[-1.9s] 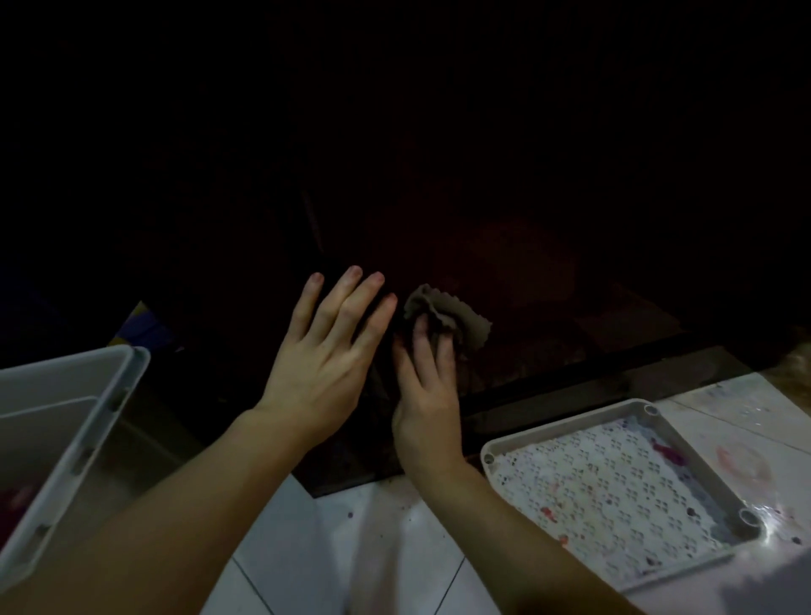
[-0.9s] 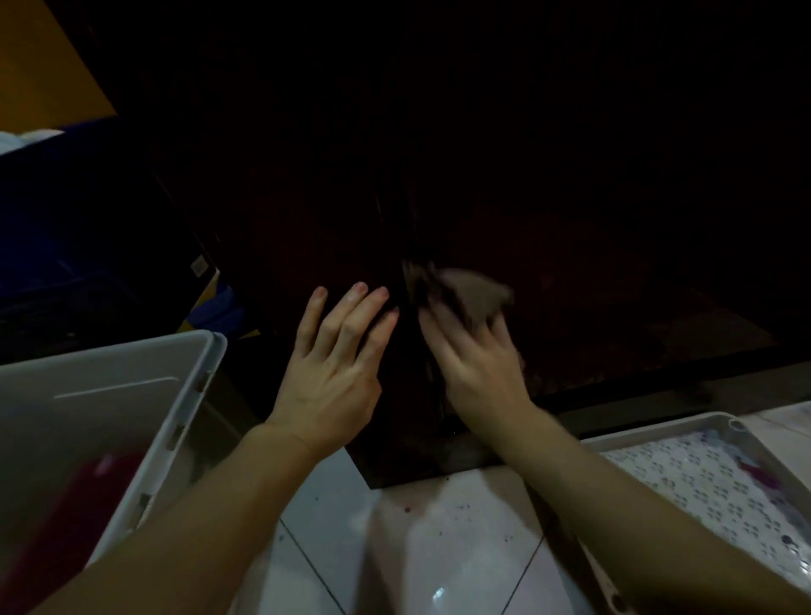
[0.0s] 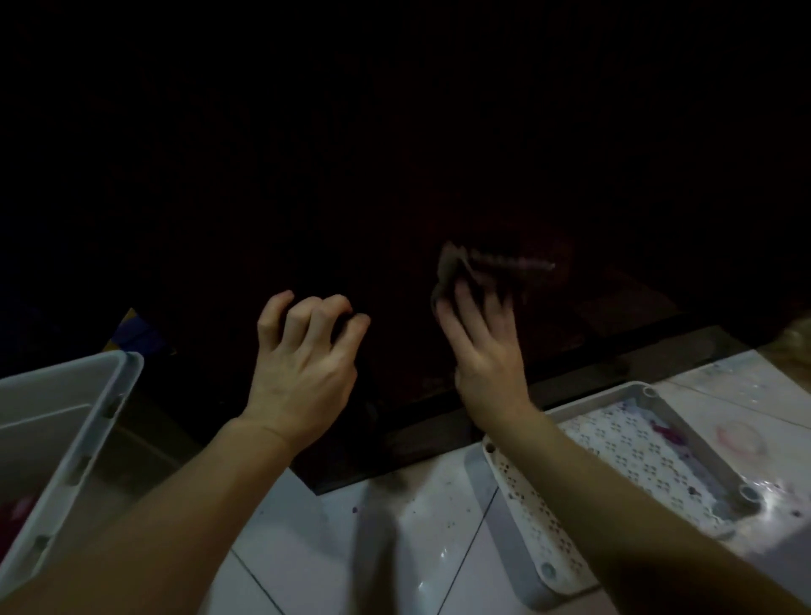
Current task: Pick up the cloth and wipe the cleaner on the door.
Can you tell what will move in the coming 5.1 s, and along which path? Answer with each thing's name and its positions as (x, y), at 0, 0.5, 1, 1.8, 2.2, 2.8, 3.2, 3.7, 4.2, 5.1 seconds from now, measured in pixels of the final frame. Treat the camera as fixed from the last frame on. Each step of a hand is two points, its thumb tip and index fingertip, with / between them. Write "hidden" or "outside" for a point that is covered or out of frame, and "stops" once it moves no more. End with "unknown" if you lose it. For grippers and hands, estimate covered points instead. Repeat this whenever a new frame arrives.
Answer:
gray-brown cloth: (482, 270) (445, 384) (463, 379) (551, 384) (589, 372) (655, 382) (659, 369) (681, 363) (661, 365) (604, 369)
white perforated plastic tray: (617, 476) (617, 476) (617, 476) (617, 476) (617, 476) (617, 488) (638, 496) (625, 491) (677, 485) (677, 485)
left hand: (333, 355)/(346, 312) (349, 372)/(362, 331) (414, 373)/(430, 334) (445, 385)/(467, 344) (504, 393)/(534, 350) (571, 339)/(598, 313) (593, 330)/(620, 303) (645, 320)/(665, 305) (634, 324)/(670, 301) (502, 360)/(561, 318)
right hand: (476, 333)/(446, 295) (462, 426)/(448, 416) (470, 426)/(461, 417) (571, 377)/(569, 360) (578, 367)/(587, 362) (632, 390)/(667, 376) (688, 369)/(710, 357) (693, 335)/(691, 352) (648, 337)/(650, 350) (567, 343)/(596, 349)

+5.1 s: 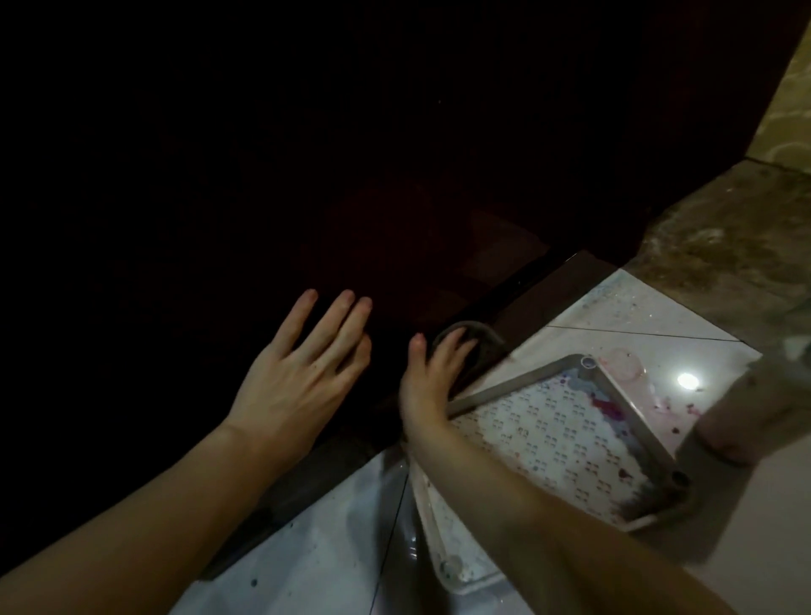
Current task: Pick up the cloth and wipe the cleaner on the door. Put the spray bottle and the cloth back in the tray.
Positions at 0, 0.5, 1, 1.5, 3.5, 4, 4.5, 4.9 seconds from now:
gray-brown cloth: (466, 346) (396, 414) (285, 500) (307, 494) hidden (218, 564) (333, 486) (522, 434)
white perforated plastic tray: (547, 462) (537, 465) (567, 472) stops
left hand: (331, 386)/(376, 320) (139, 522)/(193, 440) (142, 526)/(185, 460) (106, 552)/(158, 481) (220, 500)/(247, 448) (173, 573)/(194, 505) (324, 439)/(325, 398) (465, 405)/(461, 365)
right hand: (420, 332)/(459, 325) (409, 353)/(438, 367) (308, 419)/(280, 441) (330, 419)/(309, 443) unknown

